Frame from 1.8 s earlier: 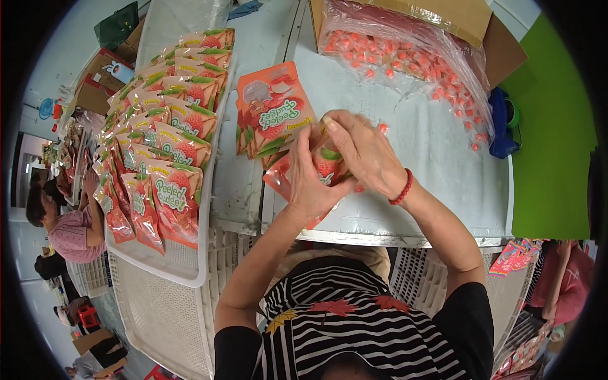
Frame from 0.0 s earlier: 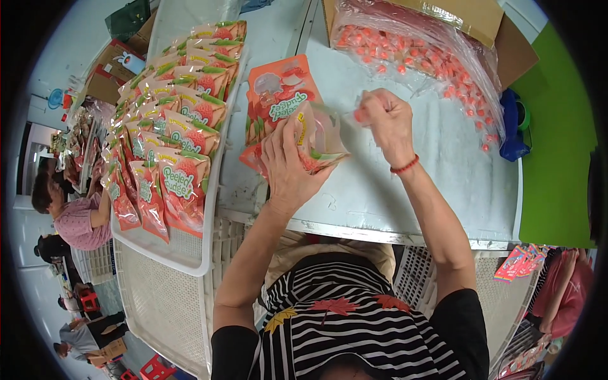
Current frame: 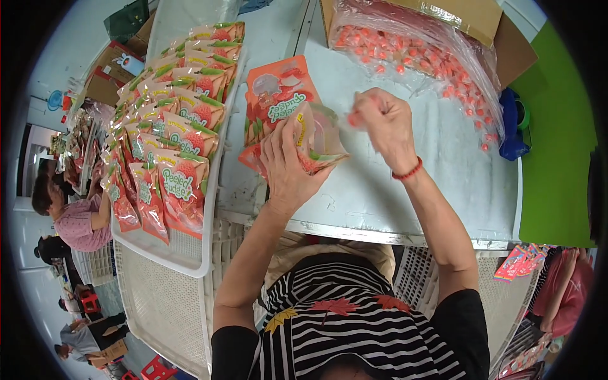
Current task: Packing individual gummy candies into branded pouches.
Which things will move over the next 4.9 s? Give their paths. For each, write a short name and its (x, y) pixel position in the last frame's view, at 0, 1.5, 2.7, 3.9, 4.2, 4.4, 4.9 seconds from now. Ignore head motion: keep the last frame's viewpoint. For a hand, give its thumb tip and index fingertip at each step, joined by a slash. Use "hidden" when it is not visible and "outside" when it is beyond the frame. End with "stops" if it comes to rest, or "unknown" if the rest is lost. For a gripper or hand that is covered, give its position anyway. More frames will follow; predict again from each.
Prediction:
Peeled Fudge candy pouch: (306, 142) (324, 137) (321, 127) (256, 166) (302, 140) (322, 134) (340, 127)
handful of wrapped red gummies: hidden hidden hidden (358, 111) (382, 103) (403, 97) (388, 96)
left hand: (330, 162)/(291, 119) (347, 157)/(316, 114) (349, 150)/(304, 107) (295, 186)/(237, 160) (338, 168)/(278, 126) (351, 160)/(297, 119) (365, 147)/(318, 110)
right hand: (359, 98)/(357, 115) (373, 73)/(360, 85) (373, 67)/(352, 77) (351, 118)/(360, 97) (362, 114)/(367, 112) (401, 83)/(391, 88) (411, 67)/(384, 62)

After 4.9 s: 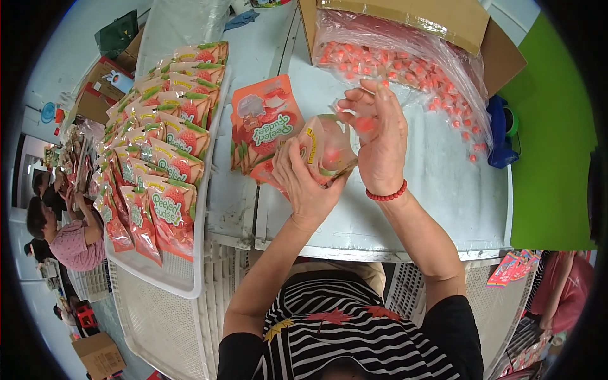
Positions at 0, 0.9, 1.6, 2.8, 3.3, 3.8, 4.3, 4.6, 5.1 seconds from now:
Peeled Fudge candy pouch: (318, 152) (295, 161) (291, 156) (299, 236) (301, 228) (312, 244) (260, 260) (223, 257) (175, 248)
left hand: (345, 169)/(294, 138) (335, 183)/(260, 148) (333, 179)/(259, 142) (286, 192)/(298, 184) (296, 207)/(299, 197) (299, 223)/(298, 209) (232, 236)/(233, 231) (187, 238)/(196, 227) (148, 231)/(154, 220)
right hand: (384, 90)/(358, 85) (342, 119)/(343, 110) (317, 177)/(317, 169) (333, 210)/(342, 204) (333, 201)/(331, 191) (333, 226)/(345, 212) (276, 238)/(286, 224) (246, 240)/(248, 221) (204, 250)/(200, 225)

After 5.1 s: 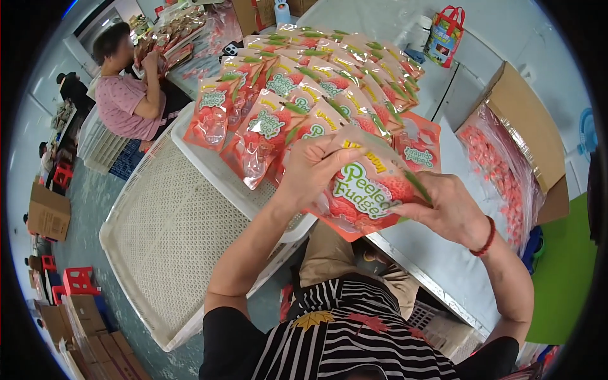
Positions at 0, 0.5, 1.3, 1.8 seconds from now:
Peeled Fudge candy pouch: (363, 187) (269, 122) (251, 120) (258, 109)
left hand: (356, 154)/(366, 151) (200, 132)/(199, 118) (238, 121)/(220, 117) (237, 109)/(219, 113)
right hand: (398, 207)/(404, 187) (291, 120)/(305, 121) (263, 174)/(254, 158) (288, 193)/(274, 173)

